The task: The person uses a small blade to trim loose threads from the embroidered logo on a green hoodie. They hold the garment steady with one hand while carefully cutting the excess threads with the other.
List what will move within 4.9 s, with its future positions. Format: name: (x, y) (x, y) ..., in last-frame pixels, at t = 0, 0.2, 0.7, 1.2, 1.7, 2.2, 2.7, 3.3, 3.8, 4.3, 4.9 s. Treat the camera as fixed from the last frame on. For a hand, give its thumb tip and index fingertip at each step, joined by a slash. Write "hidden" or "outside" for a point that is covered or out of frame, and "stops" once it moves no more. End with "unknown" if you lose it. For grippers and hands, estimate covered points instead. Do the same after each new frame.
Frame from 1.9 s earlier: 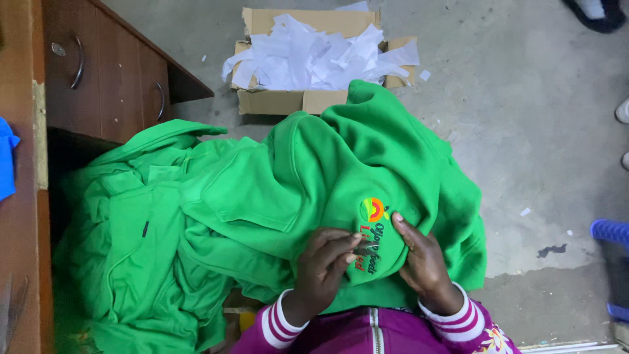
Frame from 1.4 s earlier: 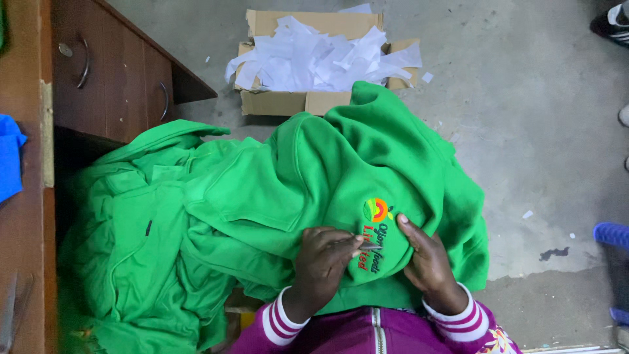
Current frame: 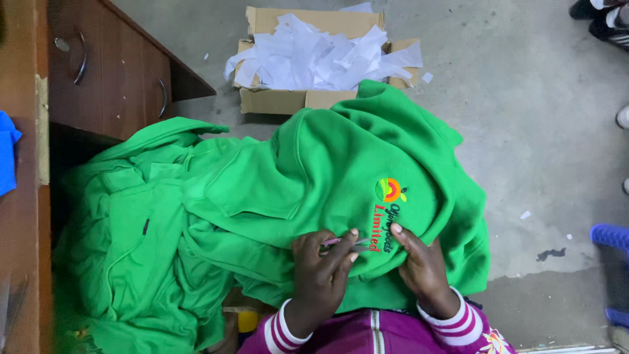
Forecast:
right hand: (401, 252)/(394, 233) (397, 251)/(393, 233) (392, 249)/(394, 233) (397, 251)/(393, 237) (388, 257)/(394, 238) (388, 251)/(393, 233) (391, 250)/(388, 238) (388, 241)/(393, 212) (388, 241)/(391, 209) (386, 241)/(389, 217) (387, 241)/(389, 215)

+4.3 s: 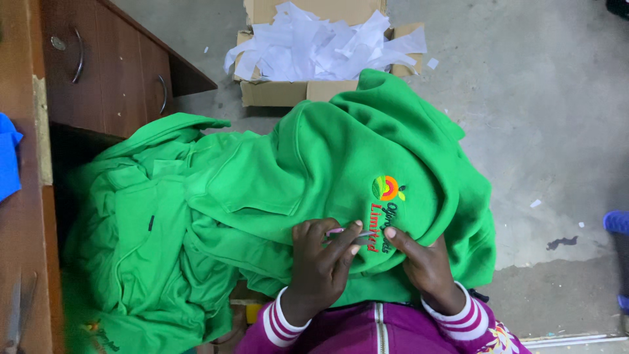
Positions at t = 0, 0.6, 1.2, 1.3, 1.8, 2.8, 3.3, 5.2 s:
small thread snips: (354, 234) (355, 233) (356, 233) (355, 233) (357, 234) (352, 247) (354, 247) hidden
left hand: (356, 254)/(362, 229) (356, 253)/(362, 229) (358, 253)/(363, 228) (357, 253)/(362, 228) (357, 247)/(363, 231) (353, 263)/(356, 241) (355, 264)/(358, 241) (347, 183)/(335, 140)
right hand: (387, 235)/(390, 210) (387, 235)/(390, 208) (388, 234)/(395, 201) (388, 237)/(392, 211) (394, 246)/(388, 234) (396, 252)/(397, 230) (395, 250)/(398, 230) (452, 209)/(425, 199)

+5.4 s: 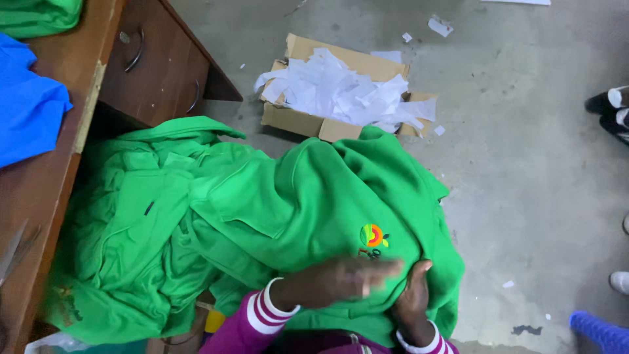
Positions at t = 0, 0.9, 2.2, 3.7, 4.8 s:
green embroidered hoodie: (349, 218) (358, 256) hidden hidden hidden
green embroidered hoodie: (143, 226) (143, 226) (335, 227) (355, 253) (341, 232)
left hand: (363, 279)/(385, 260) (274, 226)/(274, 210) (317, 315)/(340, 297) outside/(318, 346) (315, 287)/(319, 254)
right hand: (412, 276)/(411, 255) (434, 292)/(460, 291) (384, 299)/(391, 294) (384, 325)/(410, 295) (377, 287)/(386, 265)

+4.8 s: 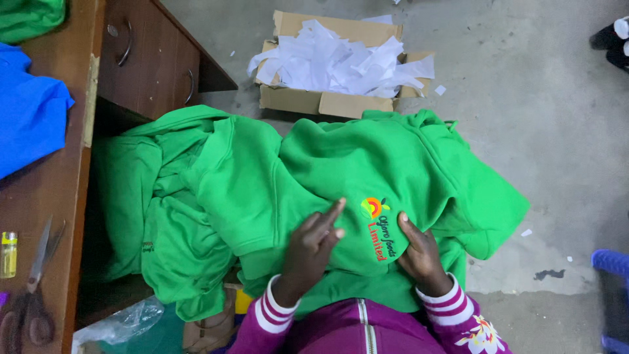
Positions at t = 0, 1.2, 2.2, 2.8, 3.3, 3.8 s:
small thread snips: hidden (356, 232) (367, 234) (373, 230) (367, 230) (369, 226)
left hand: (342, 235)/(342, 203) (353, 243)/(355, 238) (367, 247)/(364, 228) (371, 247)/(371, 228) (368, 243)/(364, 226) (369, 241)/(367, 225)
right hand: (401, 236)/(408, 214) (392, 241)/(393, 219) (389, 250)/(391, 238) (402, 234)/(391, 217) (400, 235)/(387, 221) (399, 236)/(390, 216)

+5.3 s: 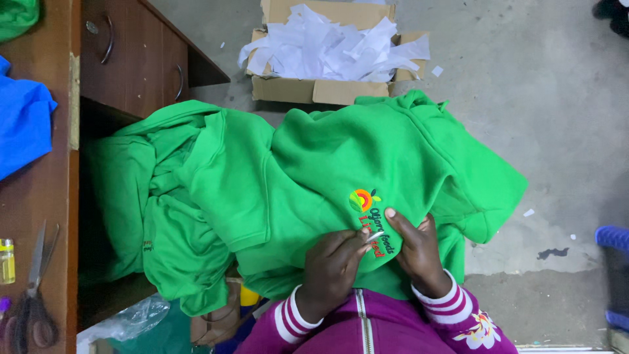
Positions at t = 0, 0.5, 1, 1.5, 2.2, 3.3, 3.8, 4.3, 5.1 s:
small thread snips: (371, 237) (349, 232) (354, 236) (353, 235) (355, 232) (365, 251) (368, 245) (369, 243) (368, 260)
left hand: (369, 253)/(369, 239) (362, 244)/(355, 223) (357, 248)/(355, 227) (354, 248)/(356, 226) (352, 244)/(358, 231) (366, 264)/(365, 244) (365, 257)/(368, 246) (366, 257)/(366, 244) (368, 275)/(368, 256)
right hand: (385, 217)/(383, 204) (379, 222)/(376, 201) (380, 228)/(384, 199) (382, 229)/(385, 200) (382, 231)/(386, 201) (385, 223)/(382, 207) (383, 226)/(379, 208) (383, 224)/(377, 210) (387, 227)/(382, 219)

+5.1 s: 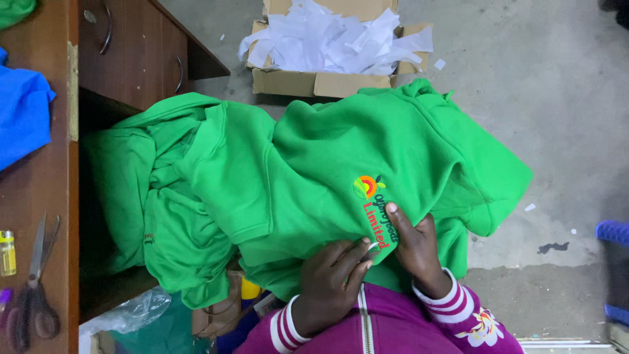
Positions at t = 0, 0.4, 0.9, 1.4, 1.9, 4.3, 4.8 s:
small thread snips: (370, 253) (374, 251) (372, 249) (366, 248) hidden (417, 222) hidden
green embroidered hoodie: (360, 171) (360, 171) (359, 171) (360, 171) (432, 188) stops
green embroidered hoodie: (177, 234) (177, 234) (177, 234) (177, 234) (177, 234) (252, 179) (291, 166)
left hand: (370, 267)/(369, 248) (373, 264)/(373, 247) (369, 262)/(370, 247) (369, 260)/(365, 239) (254, 168)/(254, 150) (412, 236)/(397, 225) (214, 218)/(179, 193)
right hand: (388, 220)/(383, 212) (389, 212)/(381, 211) (383, 224)/(385, 212) (390, 216)/(384, 209) (457, 213)/(468, 199) (429, 219)/(429, 214) (372, 214)/(363, 218)

